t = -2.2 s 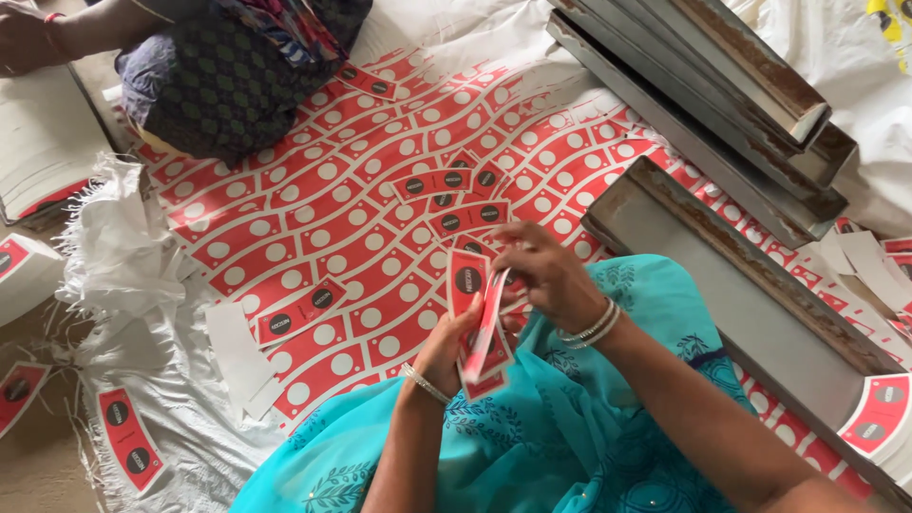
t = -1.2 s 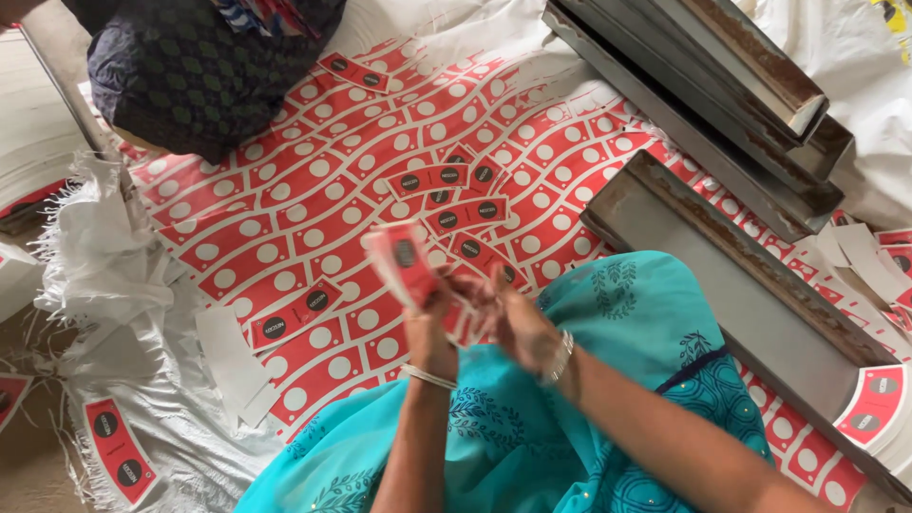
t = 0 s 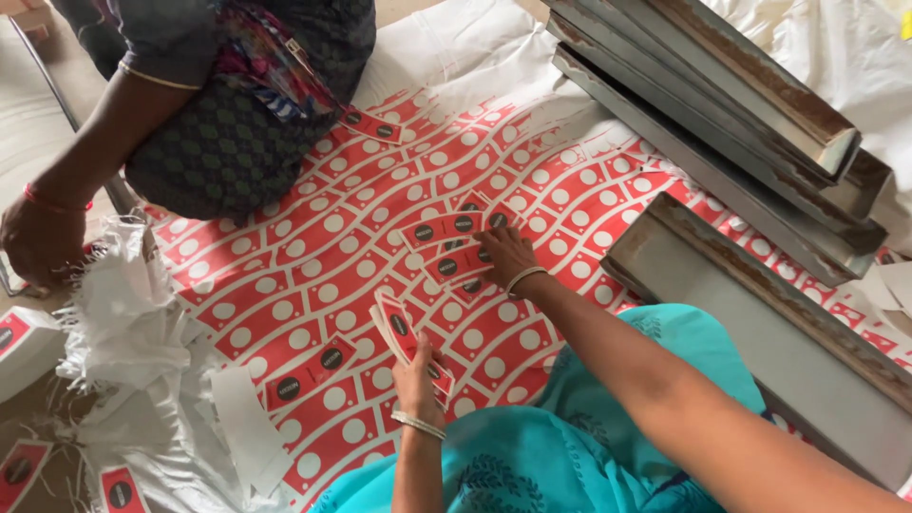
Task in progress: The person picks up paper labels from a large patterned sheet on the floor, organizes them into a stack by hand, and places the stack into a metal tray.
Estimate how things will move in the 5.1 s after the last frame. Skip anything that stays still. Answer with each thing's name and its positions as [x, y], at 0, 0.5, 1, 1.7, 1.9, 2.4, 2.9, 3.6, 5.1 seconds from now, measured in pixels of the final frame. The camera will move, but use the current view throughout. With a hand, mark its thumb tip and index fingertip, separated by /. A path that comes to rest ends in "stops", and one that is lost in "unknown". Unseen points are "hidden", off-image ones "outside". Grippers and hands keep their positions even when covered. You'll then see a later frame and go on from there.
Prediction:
stack of red paper labels: [412, 349] [404, 341] [366, 344] [379, 339] [381, 321] [519, 390] [518, 401] [485, 357] [441, 371]
red paper label: [462, 262] [471, 276] [479, 285] [482, 300] [488, 358] hidden hidden hidden hidden
left hand: [423, 332]/[433, 347] [417, 329]/[424, 325] [388, 330]/[389, 329] [390, 322]/[401, 324] [398, 315]/[417, 326] [504, 369]/[546, 376] [528, 388]/[537, 372] [522, 373]/[512, 349] [393, 344]/[403, 332]
right hand: [482, 282]/[476, 238] [497, 291]/[498, 259] [500, 287]/[498, 274] [508, 309]/[493, 282] [521, 340]/[503, 335] [544, 373]/[521, 352] [555, 337]/[533, 312] [527, 376]/[505, 377] [520, 395]/[527, 397]

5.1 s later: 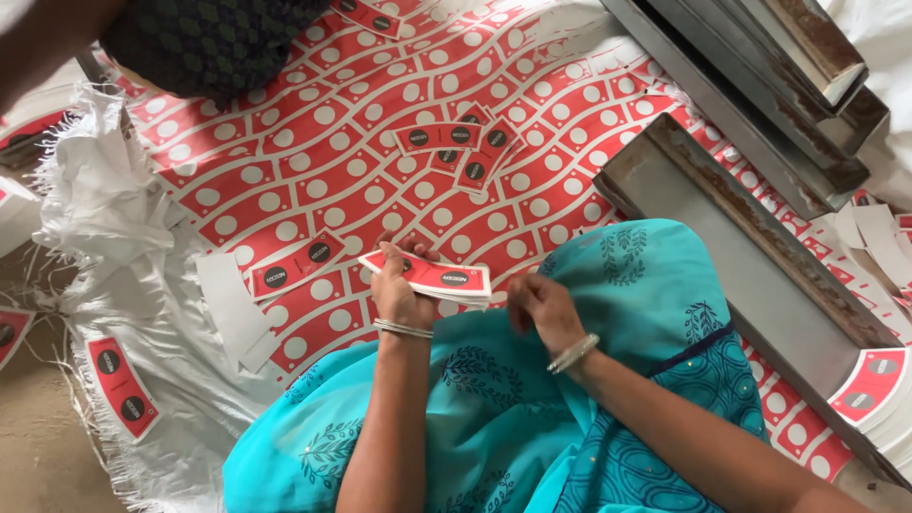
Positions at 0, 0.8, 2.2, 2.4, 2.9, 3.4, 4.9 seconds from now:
stack of red paper labels: [428, 275] [411, 274] [408, 278] [405, 278] [399, 275] [462, 283] [489, 299]
red paper label: [439, 135] [439, 135] [439, 135] [439, 135] [445, 148] [512, 244] hidden
red paper label: [486, 155] [486, 155] [487, 168] [484, 163] [479, 182] [532, 269] hidden
left hand: [382, 244]/[393, 235] [384, 243]/[403, 239] [386, 238]/[402, 248] [384, 237]/[405, 249] [378, 238]/[391, 243] [490, 262]/[486, 258] [483, 259]/[495, 241]
right hand: [504, 292]/[510, 298] [474, 299]/[470, 292] [504, 156]/[491, 153] [485, 150]/[493, 104] [486, 166]/[492, 153] [523, 236]/[522, 225] [493, 246]/[509, 197]

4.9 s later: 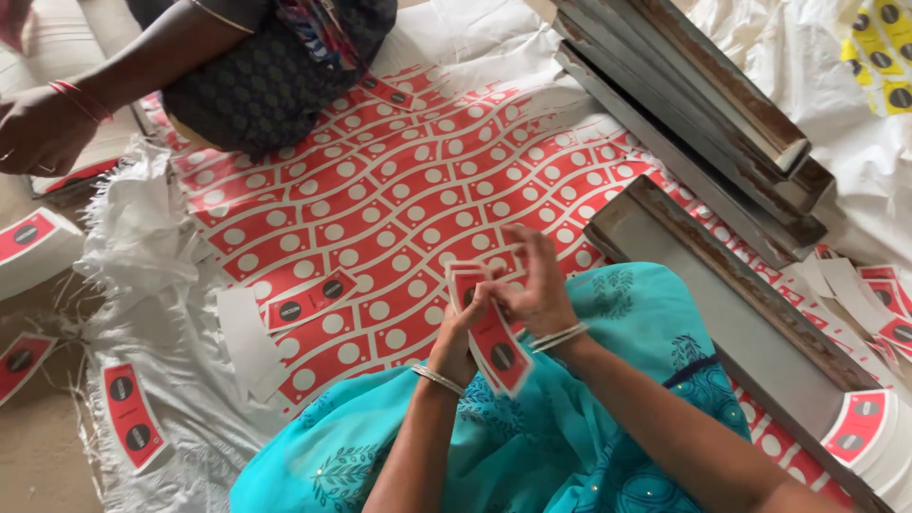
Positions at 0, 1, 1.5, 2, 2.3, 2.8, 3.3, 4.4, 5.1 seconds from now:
stack of red paper labels: [486, 328] [453, 296] [337, 314] [319, 314] [288, 321] [363, 279] [366, 277] [275, 306] [259, 322]
red paper label: [311, 301] [311, 301] [328, 298] [342, 302] [375, 299] [401, 294] [343, 319] stops
red paper label: hidden hidden hidden hidden [325, 295] [325, 295] [325, 295] [374, 287] [356, 265]
left hand: [481, 290]/[492, 277] [448, 266]/[429, 234] [334, 289]/[309, 283] [310, 294]/[297, 291] [274, 302]/[255, 299] [354, 263]/[384, 253] [390, 267]/[387, 251] [278, 282]/[262, 275] [252, 297]/[239, 292]
right hand: [490, 280]/[505, 238] [491, 298]/[464, 303] [360, 322]/[338, 287] [373, 319]/[369, 288] [397, 315]/[391, 297] [404, 298]/[413, 318] [398, 243]/[392, 229] [410, 308]/[409, 305] [400, 293]/[397, 236]

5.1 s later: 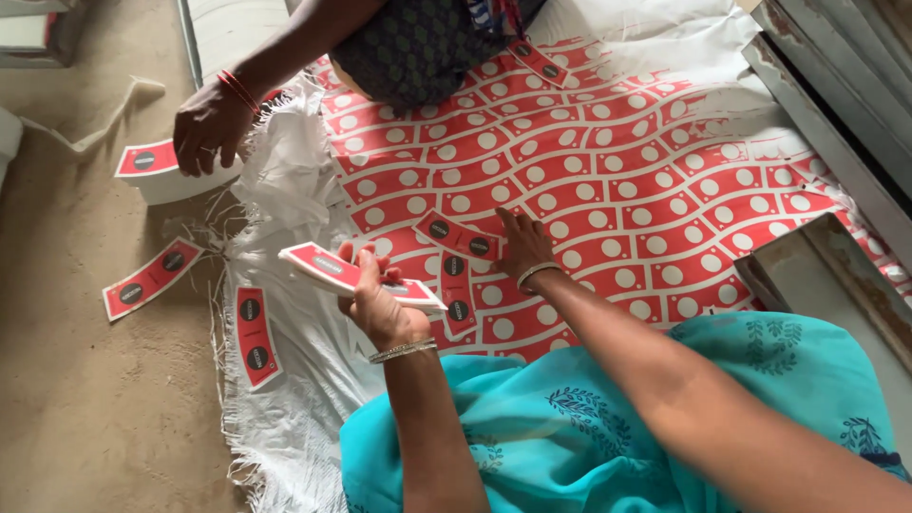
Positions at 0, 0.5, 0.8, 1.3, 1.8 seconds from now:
stack of red paper labels: [362, 279] [364, 272] [357, 274] [366, 277] [439, 250]
red paper label: [456, 289] [456, 289] [456, 289] [445, 317] [546, 275]
red paper label: [459, 237] [459, 238] [468, 261] [448, 283] [552, 264]
left hand: [360, 253]/[347, 244] [361, 244]/[349, 235] [356, 246]/[345, 238] [363, 249]/[351, 241] [445, 219]/[457, 211]
right hand: [492, 273]/[499, 212] [477, 265]/[495, 233] [478, 279]/[494, 265] [453, 313]/[449, 253] [566, 273]/[566, 242]

